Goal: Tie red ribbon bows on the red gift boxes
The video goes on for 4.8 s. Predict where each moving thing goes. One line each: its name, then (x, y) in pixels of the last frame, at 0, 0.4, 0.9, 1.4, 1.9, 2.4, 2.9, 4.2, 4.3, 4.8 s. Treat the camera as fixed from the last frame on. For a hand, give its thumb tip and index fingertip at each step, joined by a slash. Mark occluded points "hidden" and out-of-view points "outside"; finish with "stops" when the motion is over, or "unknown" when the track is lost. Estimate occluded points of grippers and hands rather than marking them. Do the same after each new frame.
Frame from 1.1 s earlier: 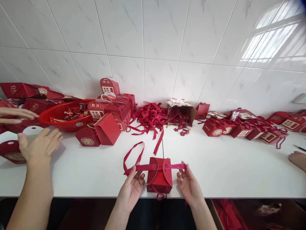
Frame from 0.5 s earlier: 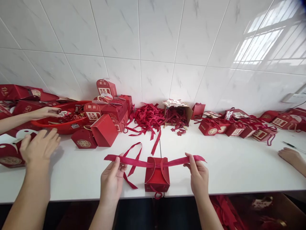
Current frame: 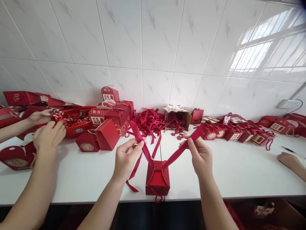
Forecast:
red satin bow ribbon: (164, 165) (165, 161) (161, 145) (158, 150) (158, 170) (158, 168) (160, 171) (161, 170) (162, 171) (159, 171)
left hand: (142, 144)/(142, 139) (155, 137)/(159, 135) (163, 147)/(157, 143) (155, 144)/(158, 131) (122, 169)/(120, 159) (153, 168)/(150, 159) (145, 170)/(145, 174) (156, 174)/(163, 170) (157, 176)/(165, 171) (156, 173)/(162, 177)
right hand: (188, 140)/(184, 137) (174, 134)/(170, 136) (167, 145)/(161, 145) (171, 150)/(159, 148) (204, 170)/(203, 173) (171, 167)/(167, 161) (175, 172)/(181, 184) (163, 176)/(163, 179) (164, 177)/(164, 179) (162, 179)/(161, 179)

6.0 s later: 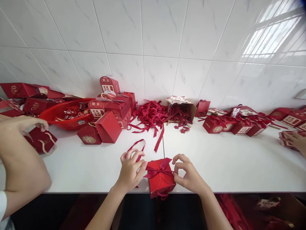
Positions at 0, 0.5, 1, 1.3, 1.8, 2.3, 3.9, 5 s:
small red gift box: (161, 178) (185, 157) (200, 125) stops
red satin bow ribbon: (159, 171) (188, 150) (202, 119) stops
long red satin ribbon: (137, 144) (137, 144) (135, 152) (132, 157) (135, 170) (164, 170) (132, 145) (136, 140)
left hand: (144, 162)/(144, 170) (140, 164)/(141, 157) (123, 176)/(131, 169) (130, 176)/(129, 179) (153, 188)/(151, 197) (133, 181)/(136, 179) (122, 164)/(120, 170) unknown
right hand: (176, 173)/(177, 177) (188, 164)/(197, 147) (174, 173)/(170, 173) (147, 203)/(145, 201) (158, 189)/(157, 194) (194, 168)/(195, 168) (142, 129)/(147, 126) (153, 131)/(154, 127)

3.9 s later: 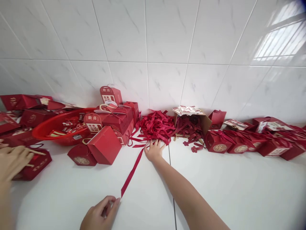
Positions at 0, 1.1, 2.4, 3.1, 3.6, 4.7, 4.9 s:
long red satin ribbon: (133, 169) (138, 167) (154, 140) stops
red wedge-shaped gift box: (104, 146) hidden (177, 144) (202, 138) (191, 147) (181, 146) (180, 146)
white illustrated wedding card: hidden hidden (188, 103) (188, 104) (165, 116) (178, 131) (178, 132)
right hand: (146, 145)/(152, 139) (160, 152)/(161, 146) (192, 125)/(188, 127) (217, 120)/(211, 123) (205, 121)/(200, 126) (193, 124)/(193, 124) (192, 124)/(193, 124)

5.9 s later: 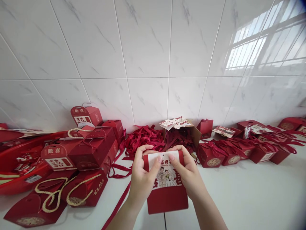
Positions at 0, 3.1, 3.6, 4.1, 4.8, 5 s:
red wedge-shaped gift box: (167, 183) hidden hidden hidden (157, 147) (157, 147)
white illustrated wedding card: (164, 170) hidden hidden hidden (157, 139) (157, 139)
dark red handle strap: hidden (178, 137) (163, 148) (168, 151) (160, 155) (160, 155)
right hand: (172, 154)/(171, 154) (180, 137)/(179, 136) (181, 141)/(177, 141) (178, 137)/(174, 137) (164, 144)/(163, 144) (164, 144)/(163, 142)

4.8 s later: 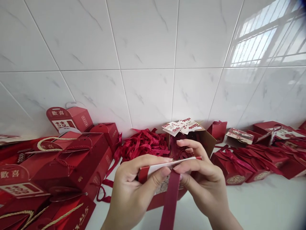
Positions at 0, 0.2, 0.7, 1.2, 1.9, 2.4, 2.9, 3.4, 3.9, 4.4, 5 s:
red wedge-shaped gift box: (165, 182) (164, 180) (163, 177) (165, 169) (175, 168) (178, 162) (180, 161) (180, 160) (180, 166) (181, 165) (184, 165)
white illustrated wedding card: (166, 173) (167, 170) (167, 169) (168, 164) (173, 162) (169, 168) (172, 168) (172, 159) (167, 171) (170, 170) (173, 169)
dark red handle strap: (171, 199) (172, 199) (179, 199) (188, 196) (196, 178) (163, 209) (163, 212) (166, 204) (157, 160) (158, 174) (159, 174)
left hand: (168, 168)/(173, 162) (168, 168)/(173, 161) (168, 168)/(172, 162) (170, 169)/(176, 163) (164, 160)/(157, 143) (162, 172)/(164, 176) (166, 170)/(166, 180) (158, 195)/(168, 188) (147, 166)/(157, 159) (159, 170)/(167, 167) (160, 169)/(170, 169)
right hand: (176, 173)/(175, 175) (176, 172)/(175, 171) (181, 169)/(177, 166) (183, 166)/(178, 165) (176, 157)/(186, 164) (174, 171)/(174, 184) (175, 172)/(175, 188) (174, 161)/(183, 172) (171, 173)/(174, 187) (173, 174)/(176, 187) (173, 175)/(178, 186)

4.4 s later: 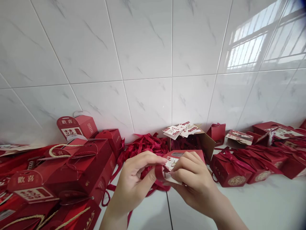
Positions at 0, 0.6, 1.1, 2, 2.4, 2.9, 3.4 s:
red wedge-shaped gift box: (181, 164) (181, 164) (179, 165) (176, 166) (176, 167) (173, 179) (172, 184)
white illustrated wedding card: (171, 169) (172, 168) (172, 169) (172, 168) (174, 171) (172, 178) (171, 179)
dark red handle strap: (160, 172) (161, 173) (163, 179) (179, 198) (184, 205) (179, 169) (179, 170)
left hand: (161, 169)/(168, 166) (162, 168)/(170, 167) (166, 177)/(175, 176) (163, 185)/(176, 194) (165, 190)/(179, 184) (162, 174)/(170, 166) (165, 169)/(169, 164)
right hand: (174, 173)/(176, 185) (174, 173)/(178, 183) (174, 174)/(180, 183) (180, 179)/(176, 178) (187, 184)/(180, 187) (172, 177)/(170, 169) (175, 168)/(176, 172)

